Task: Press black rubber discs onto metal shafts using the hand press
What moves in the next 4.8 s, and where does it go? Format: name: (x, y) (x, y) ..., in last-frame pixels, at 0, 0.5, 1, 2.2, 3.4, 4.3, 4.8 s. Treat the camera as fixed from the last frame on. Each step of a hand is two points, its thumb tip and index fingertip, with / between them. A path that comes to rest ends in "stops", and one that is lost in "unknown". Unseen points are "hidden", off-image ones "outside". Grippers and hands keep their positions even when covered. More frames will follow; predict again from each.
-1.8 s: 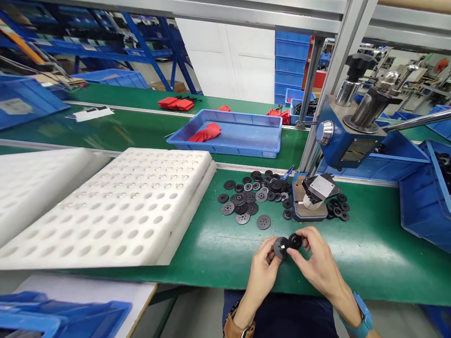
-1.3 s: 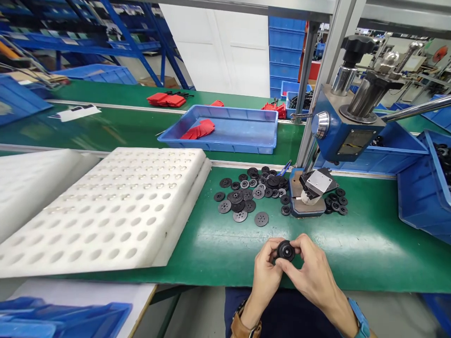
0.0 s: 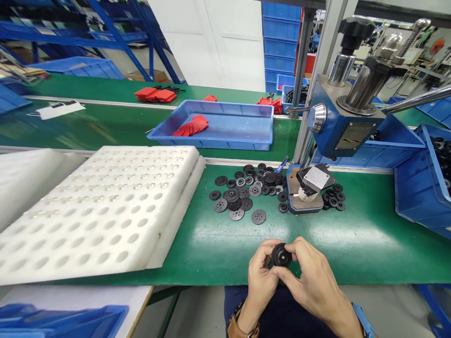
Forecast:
metal shaft with perforated gray disc: (278, 255) (278, 255) (287, 260) (284, 257) (283, 258) (290, 270) (291, 274)
black rubber disc: (282, 255) (283, 255) (298, 258) (288, 257) (289, 258) (301, 265) (302, 269)
left hand: (281, 260)/(280, 260) (283, 260)/(281, 260) (281, 263)/(288, 259) (288, 259)/(290, 254) (290, 264)/(292, 251) (291, 276)/(290, 270) (292, 281)/(292, 274)
right hand: (280, 267)/(284, 257) (282, 268)/(284, 260) (293, 271)/(295, 254) (285, 268)/(290, 258) (288, 269)/(287, 255) (303, 276)/(299, 269) (304, 282)/(298, 270)

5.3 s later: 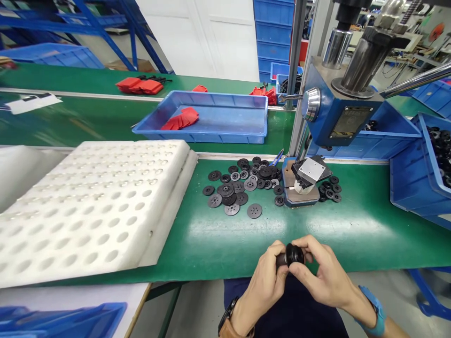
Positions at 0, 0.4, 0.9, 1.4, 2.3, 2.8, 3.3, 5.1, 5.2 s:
metal shaft with perforated gray disc: (285, 257) (280, 259) (279, 259) (289, 260) (298, 273) (285, 269) (283, 258) hidden hidden
black rubber disc: (297, 255) (286, 260) (285, 260) (300, 257) (307, 274) (291, 268) (288, 254) (313, 157) (313, 157)
hand press lever: (417, 80) (417, 80) (417, 80) (417, 80) (417, 80) (417, 80) (417, 80) hidden (435, 165)
left hand: (285, 263)/(289, 254) (291, 267)/(294, 251) (292, 266)/(292, 251) (289, 265)/(290, 258) (294, 277)/(304, 268) (295, 269)/(295, 263) (291, 255)/(283, 248) (323, 163)/(318, 165) (322, 163)/(318, 166)
right hand: (291, 265)/(292, 256) (280, 273)/(283, 259) (281, 274)/(281, 255) (312, 252)/(289, 233) (302, 243)/(271, 249) (306, 274)/(283, 236) (303, 273)/(296, 231) unknown

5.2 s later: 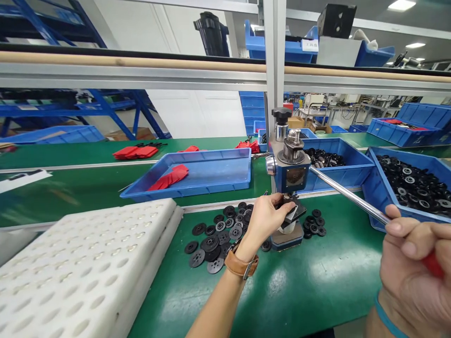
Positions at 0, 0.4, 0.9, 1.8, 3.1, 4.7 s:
black rubber disc: (287, 199) (285, 199) (289, 198) (287, 201) (288, 202) (270, 280)
hand press lever: (354, 199) (348, 199) (347, 204) (346, 210) (334, 207) (357, 134)
left hand: (294, 204)/(292, 206) (293, 201)/(292, 203) (294, 203)/(294, 205) (293, 204)/(294, 205) (293, 205)/(294, 205) (268, 270)/(268, 277)
right hand: (436, 240)/(436, 235) (426, 239)/(424, 233) (417, 257)/(418, 254) (398, 257)/(395, 256) (345, 236)/(342, 239) (282, 296)/(279, 264)

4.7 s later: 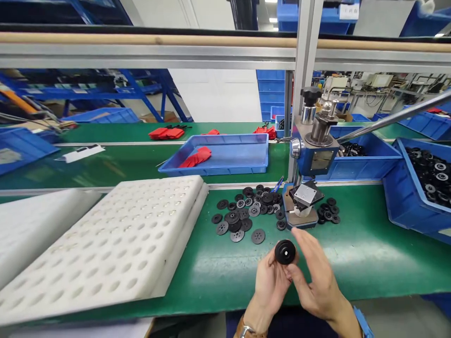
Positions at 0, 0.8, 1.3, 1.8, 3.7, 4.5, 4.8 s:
metal shaft with perforated gray disc: (283, 255) (288, 265) (291, 270) (291, 270) hidden hidden hidden
black rubber disc: (285, 252) (288, 258) (295, 268) (295, 267) hidden hidden hidden
right hand: (298, 265)/(298, 238) (299, 267)/(290, 262) (300, 273)/(299, 274) (299, 278)/(302, 271) (254, 244)/(248, 233) (256, 244)/(258, 232) (256, 245)/(259, 233)

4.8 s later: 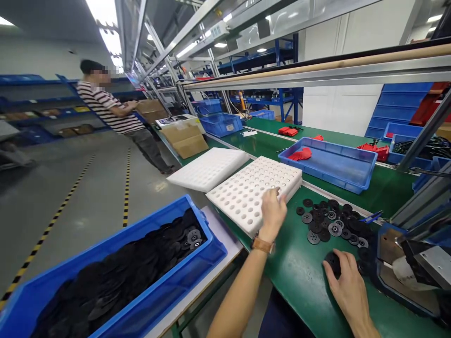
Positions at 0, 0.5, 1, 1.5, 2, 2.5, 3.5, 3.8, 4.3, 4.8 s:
perforated gray disc: (333, 264) (332, 261) (333, 256) (340, 253) (336, 257) (353, 287) (348, 287) (336, 282) (359, 301) (370, 319)
metal shaft: (278, 191) (276, 187) (292, 201) (328, 257) (328, 267) (358, 287) (353, 287) (339, 281) (364, 301) (377, 321)
black rubber disc: hidden hidden hidden hidden hidden hidden hidden (442, 313) outside outside
left hand: (285, 197)/(283, 191) (278, 188)/(279, 189) (288, 192)/(290, 199) (332, 263)/(332, 252) (331, 270)/(327, 267) (357, 297)/(349, 283) (360, 302)/(353, 289) (345, 293)/(338, 280) (370, 316)/(361, 301) (380, 331)/(376, 320)
right hand: (328, 262)/(333, 251) (329, 259)/(332, 249) (331, 258)/(337, 243) (348, 255)/(338, 247) (346, 261)/(336, 253) (400, 307)/(391, 291) (434, 323)/(428, 310) (432, 307)/(431, 300) outside outside/(414, 324)

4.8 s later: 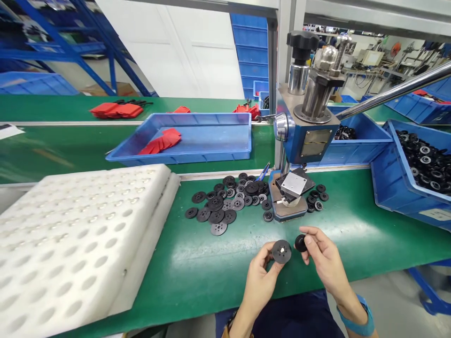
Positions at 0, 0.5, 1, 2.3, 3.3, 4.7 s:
perforated gray disc: (281, 252) (283, 258) (284, 259) (280, 274) (283, 273) (282, 284)
metal shaft: (283, 251) (284, 257) (285, 259) hidden (276, 276) (276, 288)
black rubber disc: (301, 243) (297, 243) (301, 243) (287, 274) (291, 270) (293, 282)
left hand: (285, 256)/(283, 250) (279, 264)/(283, 255) (277, 265)/(279, 250) (280, 277)/(283, 266) (274, 278)/(279, 274) (275, 294)/(281, 287)
right hand: (306, 235)/(299, 231) (301, 241)/(295, 235) (298, 248)/(297, 237) (286, 288)/(279, 267) (288, 290)/(288, 266) (286, 307)/(290, 285)

